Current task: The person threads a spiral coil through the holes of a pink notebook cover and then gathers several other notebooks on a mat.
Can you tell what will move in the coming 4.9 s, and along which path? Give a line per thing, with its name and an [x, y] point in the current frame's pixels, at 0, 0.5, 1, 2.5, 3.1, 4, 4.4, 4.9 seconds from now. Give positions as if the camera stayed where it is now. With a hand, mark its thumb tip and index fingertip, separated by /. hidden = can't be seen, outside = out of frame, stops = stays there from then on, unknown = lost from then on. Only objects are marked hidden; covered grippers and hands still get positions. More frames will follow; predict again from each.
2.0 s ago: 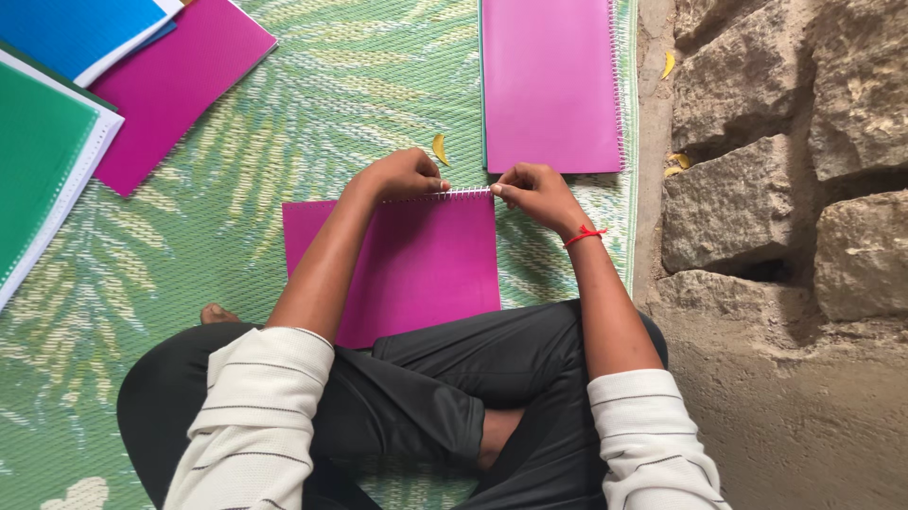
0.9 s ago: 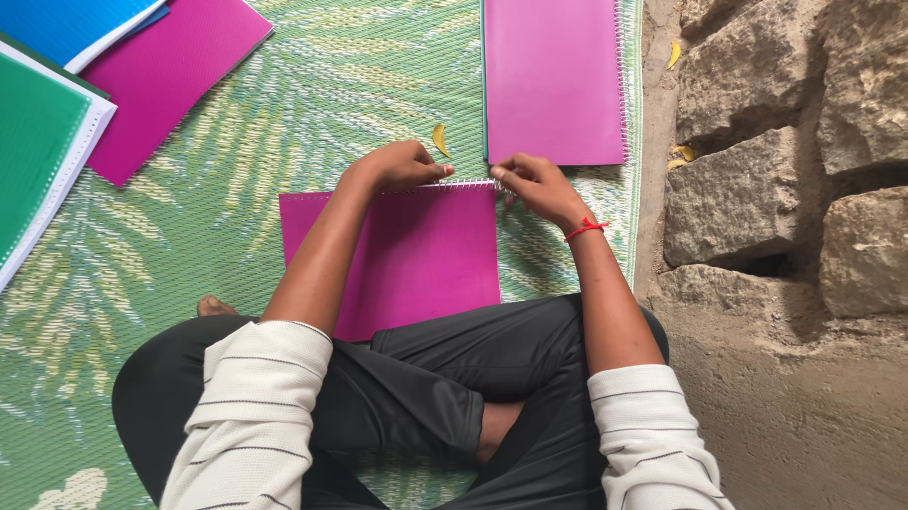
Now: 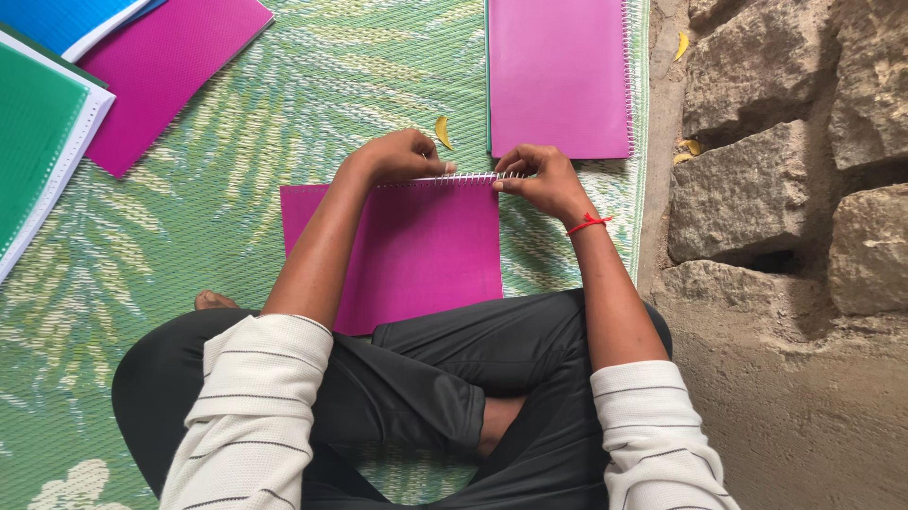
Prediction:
left hand: [452, 171]/[428, 173] [429, 185]/[432, 175] [433, 185]/[434, 175] [453, 161]/[424, 175] [443, 167]/[422, 172] [434, 190]/[431, 167] [455, 158]/[427, 170] [450, 165]/[422, 166]
right hand: [497, 187]/[502, 172] [495, 187]/[499, 169] [501, 169]/[503, 189] [502, 158]/[501, 175] [500, 176]/[501, 168] [492, 179]/[496, 163] [499, 169]/[499, 176] [510, 138]/[503, 173]

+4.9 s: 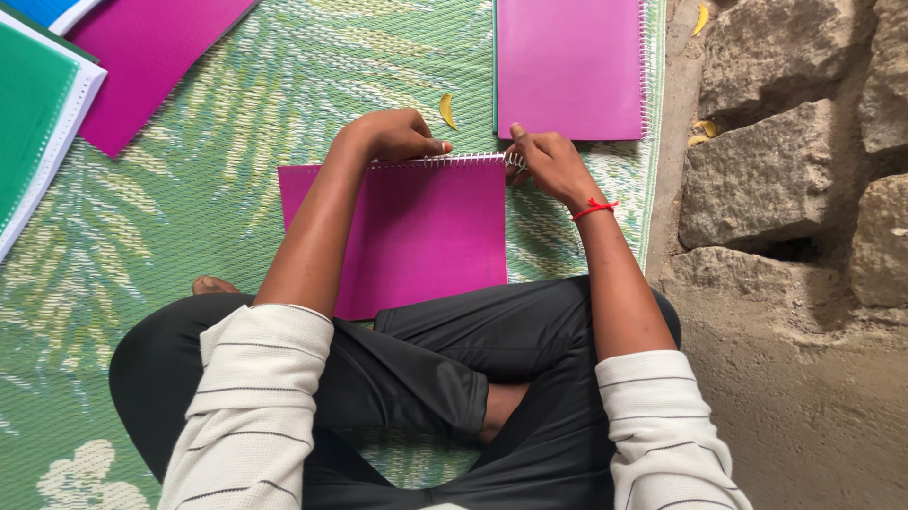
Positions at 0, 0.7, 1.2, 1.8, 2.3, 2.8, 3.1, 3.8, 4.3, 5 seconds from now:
left hand: [451, 152]/[423, 153] [419, 169]/[423, 158] [421, 176]/[425, 155] [428, 171]/[416, 158] [425, 150]/[424, 139] [418, 160]/[427, 142] [419, 160]/[425, 140] [416, 160]/[421, 147] [420, 160]/[421, 153] [408, 162]/[410, 150]
right hand: [514, 124]/[506, 160] [503, 153]/[510, 156] [503, 141]/[504, 155] [504, 140]/[505, 140] [505, 155]/[505, 144] [505, 158]/[506, 143] [507, 146]/[506, 153] [504, 155]/[505, 143] [504, 164]/[507, 152] [500, 158]/[497, 145]

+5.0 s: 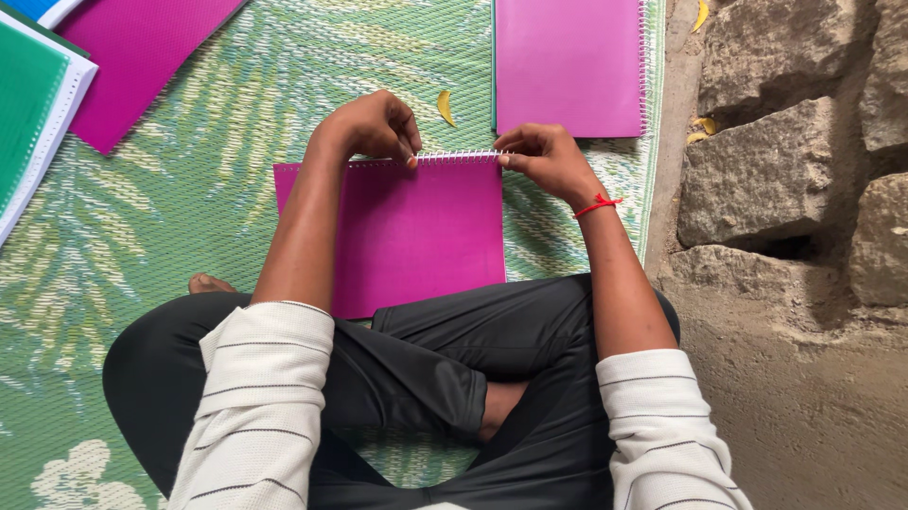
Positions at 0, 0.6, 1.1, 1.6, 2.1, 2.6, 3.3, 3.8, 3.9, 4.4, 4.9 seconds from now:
left hand: [409, 163]/[412, 150] [415, 141]/[404, 147] [418, 142]/[403, 151] [418, 140]/[406, 145] [410, 145]/[409, 142] [410, 147]/[409, 143] [401, 159]/[418, 146] [399, 163]/[413, 144] [399, 165]/[412, 146] [417, 168]/[411, 158] [408, 172]/[395, 161]
right hand: [502, 160]/[498, 147] [500, 163]/[498, 144] [502, 165]/[499, 143] [506, 143]/[502, 155] [509, 150]/[509, 165] [510, 143]/[511, 157] [510, 150]/[510, 165] [503, 164]/[504, 149] [502, 167]/[501, 151] [503, 159]/[503, 151] [509, 149]/[510, 157]

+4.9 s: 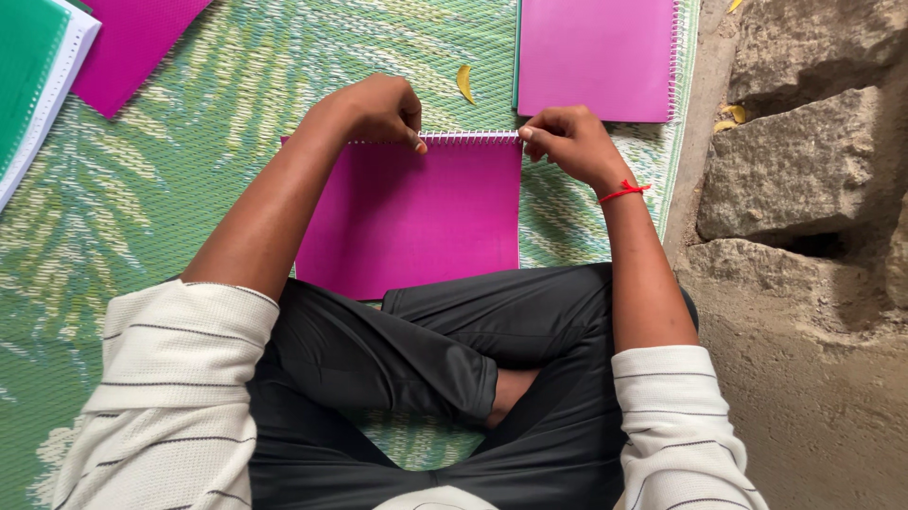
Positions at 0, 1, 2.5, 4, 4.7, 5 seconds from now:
white spiral binding coil: [492, 136] [468, 142] [459, 147] [445, 147] stops
left hand: [420, 152]/[407, 140] [414, 151]/[413, 140] [402, 161]/[399, 147] [410, 152]/[398, 145] [397, 166]/[396, 148] [403, 172]/[395, 144]
right hand: [525, 131]/[526, 140] [507, 154]/[483, 136] [481, 151]/[473, 140] [476, 157]/[468, 155] stops

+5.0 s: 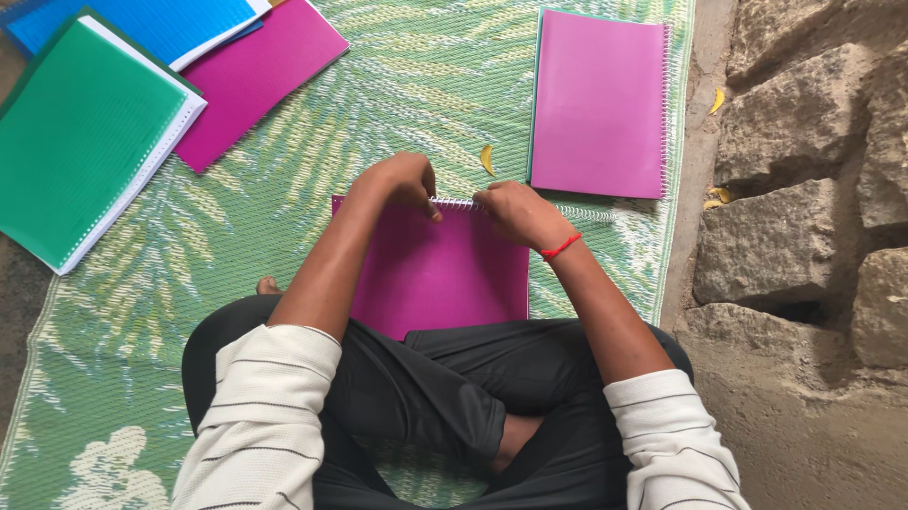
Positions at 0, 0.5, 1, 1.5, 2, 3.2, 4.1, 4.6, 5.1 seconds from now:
left hand: [433, 221]/[427, 198] [442, 214]/[425, 202] [425, 210]/[425, 201] [424, 216]/[427, 195] [441, 201]/[421, 198] [424, 214]/[410, 200] [430, 209]/[413, 197] [449, 185]/[399, 195] [432, 211]/[410, 197]
right hand: [491, 212]/[486, 207] [487, 216]/[481, 206] [490, 211]/[479, 199] [487, 222]/[478, 201] [493, 204]/[492, 202] [484, 207]/[496, 200] [486, 211]/[496, 200] [484, 190]/[514, 209] [482, 212]/[499, 201]

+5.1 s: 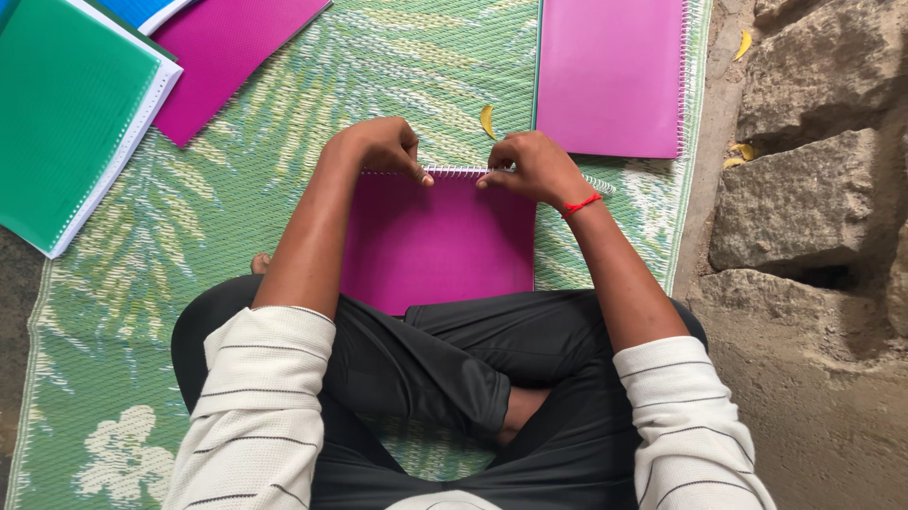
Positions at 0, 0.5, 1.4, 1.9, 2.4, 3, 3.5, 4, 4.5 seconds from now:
left hand: [426, 188]/[402, 174] [425, 193]/[400, 170] [412, 183]/[402, 173] [411, 191]/[392, 174] [405, 181]/[396, 168] [428, 148]/[397, 165] [407, 177]/[398, 170] [402, 177]/[401, 167] [398, 176]/[399, 167]
right hand: [478, 186]/[496, 174] [475, 199]/[501, 167] [477, 167]/[506, 171] [483, 176]/[501, 159] [483, 163]/[499, 170] [476, 159]/[495, 160] [482, 168]/[507, 166] [484, 179]/[505, 166] [484, 179]/[503, 164]

